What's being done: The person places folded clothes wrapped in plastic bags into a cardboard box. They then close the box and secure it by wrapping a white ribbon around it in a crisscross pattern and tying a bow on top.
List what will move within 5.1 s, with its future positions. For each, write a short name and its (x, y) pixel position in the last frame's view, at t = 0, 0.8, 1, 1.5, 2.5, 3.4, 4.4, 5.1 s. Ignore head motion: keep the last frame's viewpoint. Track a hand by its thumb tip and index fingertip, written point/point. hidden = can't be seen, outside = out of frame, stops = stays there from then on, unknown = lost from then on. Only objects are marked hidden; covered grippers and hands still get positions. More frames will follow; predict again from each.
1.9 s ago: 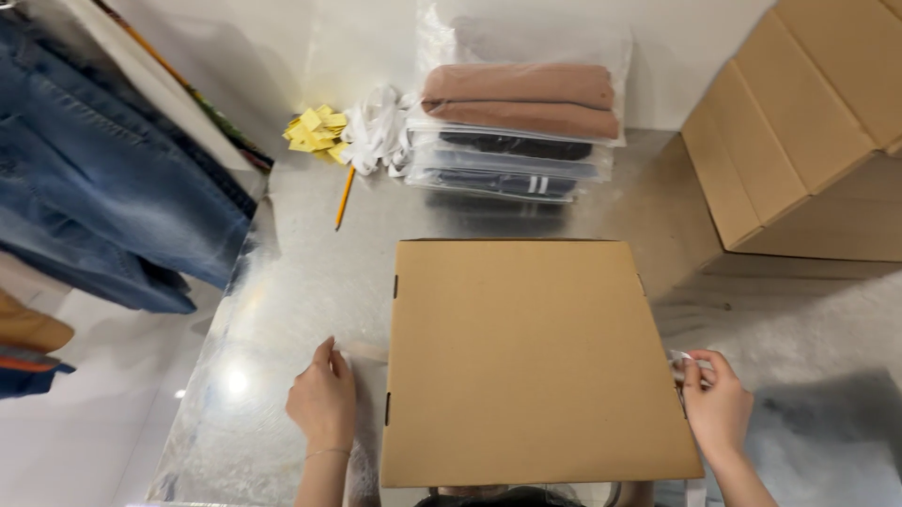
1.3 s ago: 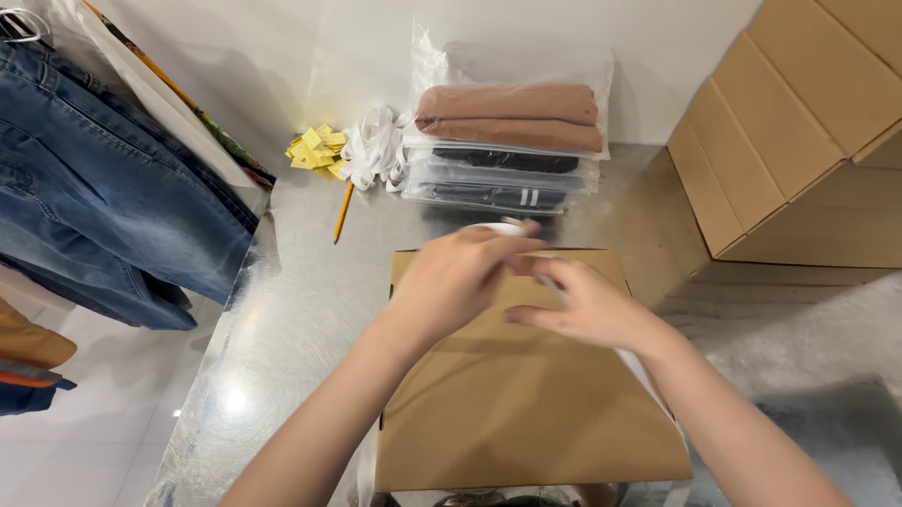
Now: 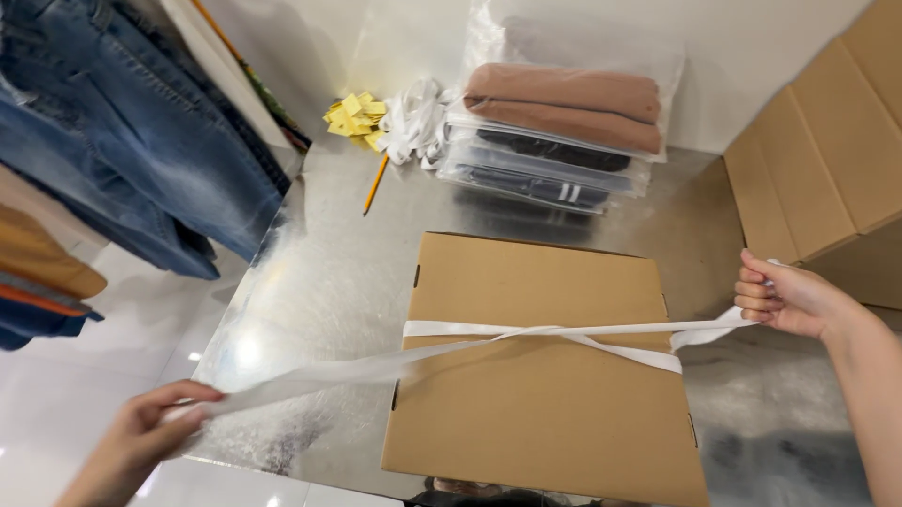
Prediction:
flat brown cardboard box: (541, 359) (541, 359) (541, 359) (541, 359) (545, 347) (510, 276) (543, 430) (543, 430)
long white ribbon: (536, 334) (542, 360) (544, 353) (550, 375) (551, 351) (580, 359) (536, 420) (492, 366)
left hand: (206, 416)/(221, 402) (509, 370)/(488, 354) (507, 362)/(490, 360) (509, 489)/(525, 506) outside (404, 496)/(418, 476) outside (505, 415)/(542, 356)
right hand: (742, 250)/(762, 280) (589, 355)/(602, 358) (595, 338)/(611, 336) (599, 254)/(611, 253) (546, 260)/(534, 261) (614, 190)/(591, 174) (651, 335)/(636, 342) (475, 446)/(456, 405)

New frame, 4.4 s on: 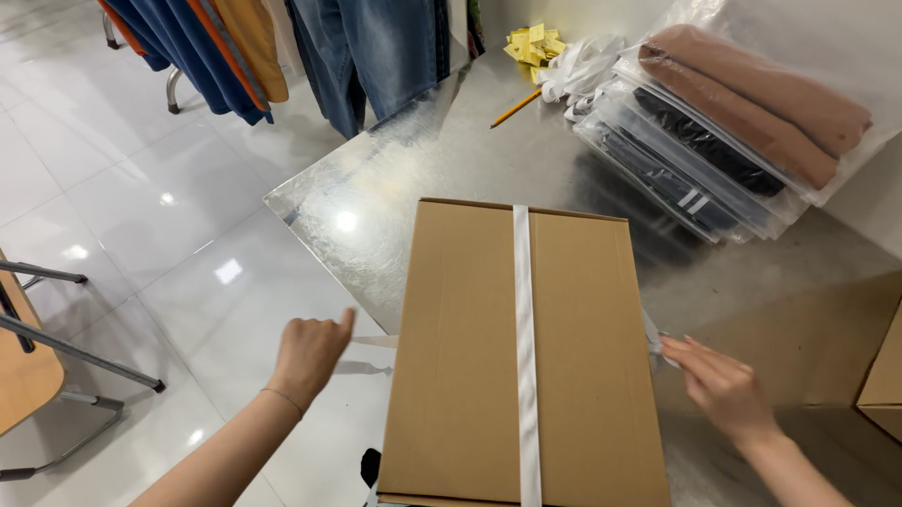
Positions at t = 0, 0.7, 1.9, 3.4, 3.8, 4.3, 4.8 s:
long white ribbon: (526, 352) (520, 262) (548, 339) (526, 318) (524, 320) (526, 310) (526, 333)
left hand: (305, 353)/(337, 328) (503, 314)/(564, 284) (716, 352)/(709, 374) (475, 271)/(470, 267) (507, 291)/(500, 290) (530, 299)/(515, 293) (544, 313)/(527, 314)
right hand: (682, 357)/(663, 351) (465, 323)/(470, 290) (771, 393)/(766, 382) (583, 315)/(576, 308) (595, 317)/(587, 311) (544, 303)/(544, 300) (715, 369)/(717, 376)

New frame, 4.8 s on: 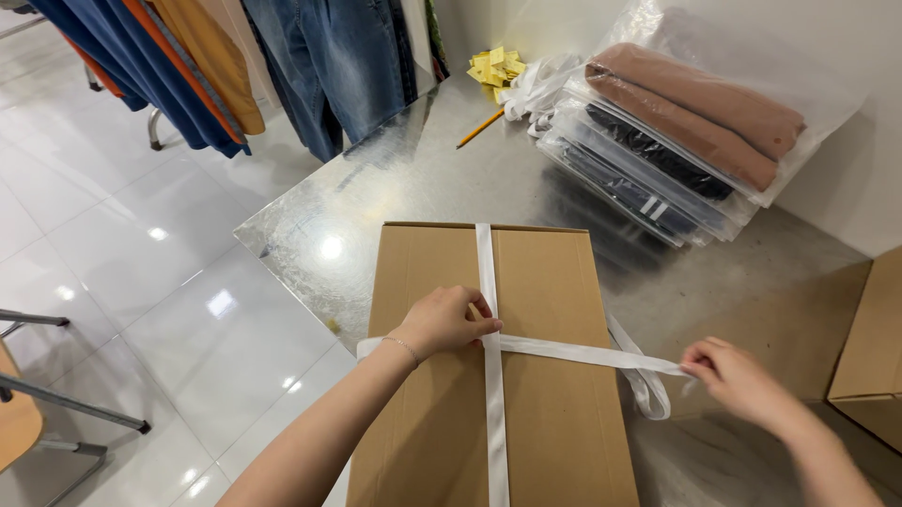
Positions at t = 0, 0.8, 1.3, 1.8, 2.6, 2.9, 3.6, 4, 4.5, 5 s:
long white ribbon: (493, 344) (479, 337) (474, 337) (487, 341) (489, 364) (487, 355) (490, 347) (490, 345) (485, 354) (479, 360)
left hand: (500, 324)/(486, 326) (547, 383)/(529, 333) (553, 395)/(542, 347) (598, 328)/(591, 378) (422, 387)/(413, 402) (484, 393)/(470, 410) (461, 361)/(457, 364) (470, 360)/(456, 364) (360, 368)/(359, 377) (354, 376)/(356, 384)
right hand: (685, 368)/(687, 374) (670, 321)/(682, 327) (720, 398)/(729, 398) (786, 327)/(789, 327) (478, 379)/(484, 397) (489, 392)/(476, 389) (498, 356)/(519, 374) (491, 362)/(507, 374) (546, 352)/(544, 358) (622, 372)/(611, 377)

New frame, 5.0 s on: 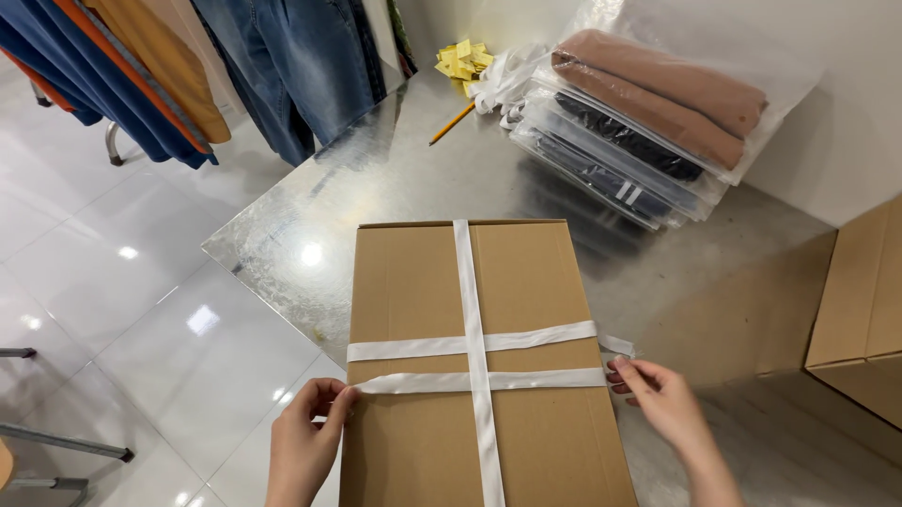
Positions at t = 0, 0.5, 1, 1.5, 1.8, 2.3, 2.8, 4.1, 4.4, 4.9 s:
long white ribbon: (476, 362) (485, 358) (483, 356) (485, 355) (485, 353) (484, 361) (492, 355) (491, 345) (485, 348) (482, 350)
left hand: (349, 392)/(352, 400) (347, 376)/(333, 388) (361, 369)/(349, 393) (336, 367)/(335, 379) (309, 380)/(317, 391) (323, 398)/(346, 402) (382, 410)/(384, 405) (333, 377)/(345, 393) (330, 380)/(343, 397) (327, 377)/(343, 386)
right hand: (619, 362)/(608, 368) (597, 320)/(582, 341) (598, 314)/(604, 315) (615, 328)/(620, 324) (599, 312)/(605, 315) (619, 348)/(605, 350) (612, 357)/(595, 362) (613, 314)/(619, 324) (610, 322)/(617, 333) (613, 326)/(621, 345)

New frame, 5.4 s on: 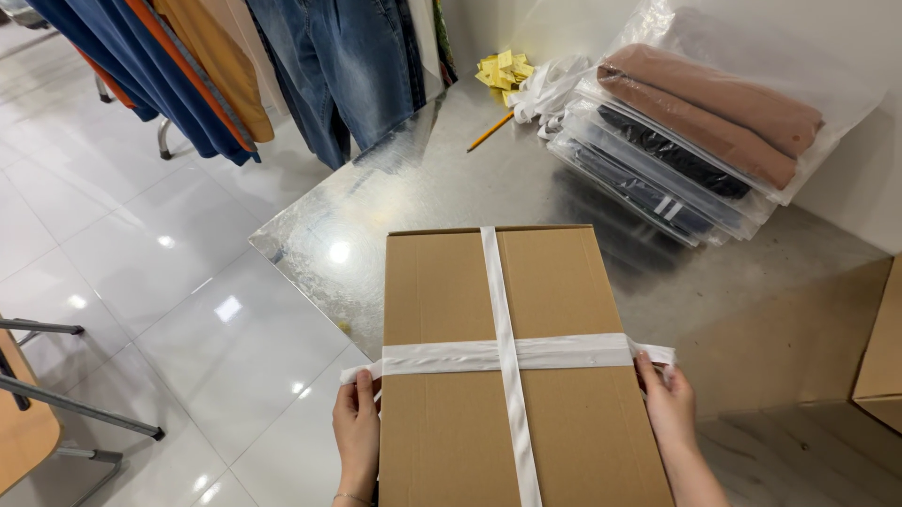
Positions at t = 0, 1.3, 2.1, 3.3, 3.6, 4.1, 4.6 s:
flat brown cardboard box: (507, 363) (516, 366) (518, 385) (498, 347) (493, 337) (494, 318) (494, 318)
long white ribbon: (507, 353) (513, 320) (498, 317) (494, 323) (489, 332) (486, 329) (495, 337)
left hand: (363, 374)/(380, 381) (532, 486)/(519, 482) (501, 475)/(487, 469) (359, 357)/(366, 359) (371, 332)/(377, 338) (351, 315)/(356, 327) (355, 317)/(356, 328)
right hand: (643, 355)/(639, 360) (639, 329)/(640, 339) (612, 421)/(622, 401) (635, 345)/(611, 364) (623, 340)/(604, 354) (636, 343)/(618, 358) (669, 344)/(670, 348)

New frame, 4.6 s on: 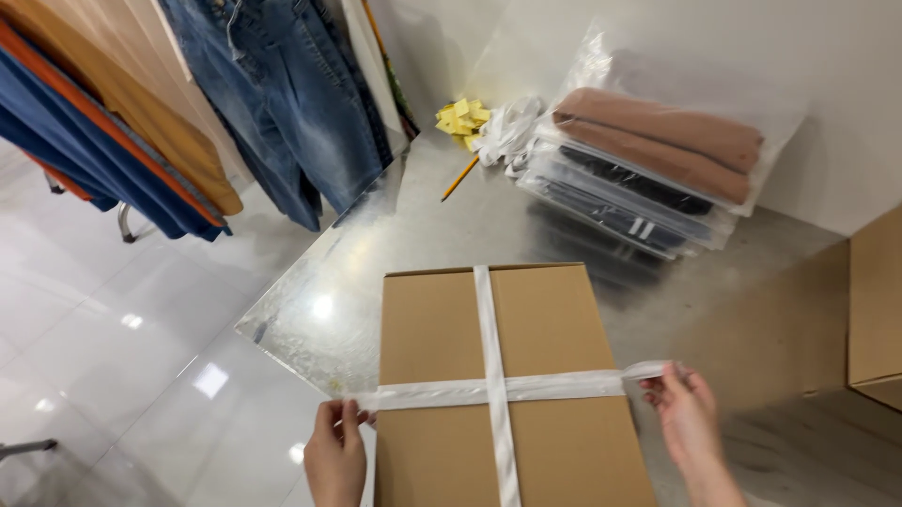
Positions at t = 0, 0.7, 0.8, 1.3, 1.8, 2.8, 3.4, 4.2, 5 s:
long white ribbon: (496, 390) (505, 385) (505, 386) (492, 378) (483, 375) (491, 358) (492, 367) (498, 367) (499, 368)
left hand: (350, 404)/(353, 415) (341, 410)/(363, 406) (343, 414)/(366, 407) (338, 326)/(364, 318) (492, 266)/(488, 275) (413, 350)/(424, 353) (400, 370)/(408, 379) (391, 359)/(408, 354) (511, 349)/(491, 308)
right hand: (666, 367)/(668, 371) (678, 369)/(679, 374) (677, 374)/(679, 378) (694, 316)/(694, 319) (525, 258)/(526, 253) (664, 332)/(666, 343) (658, 345)/(629, 363) (619, 350)/(632, 352) (515, 325)/(513, 341)

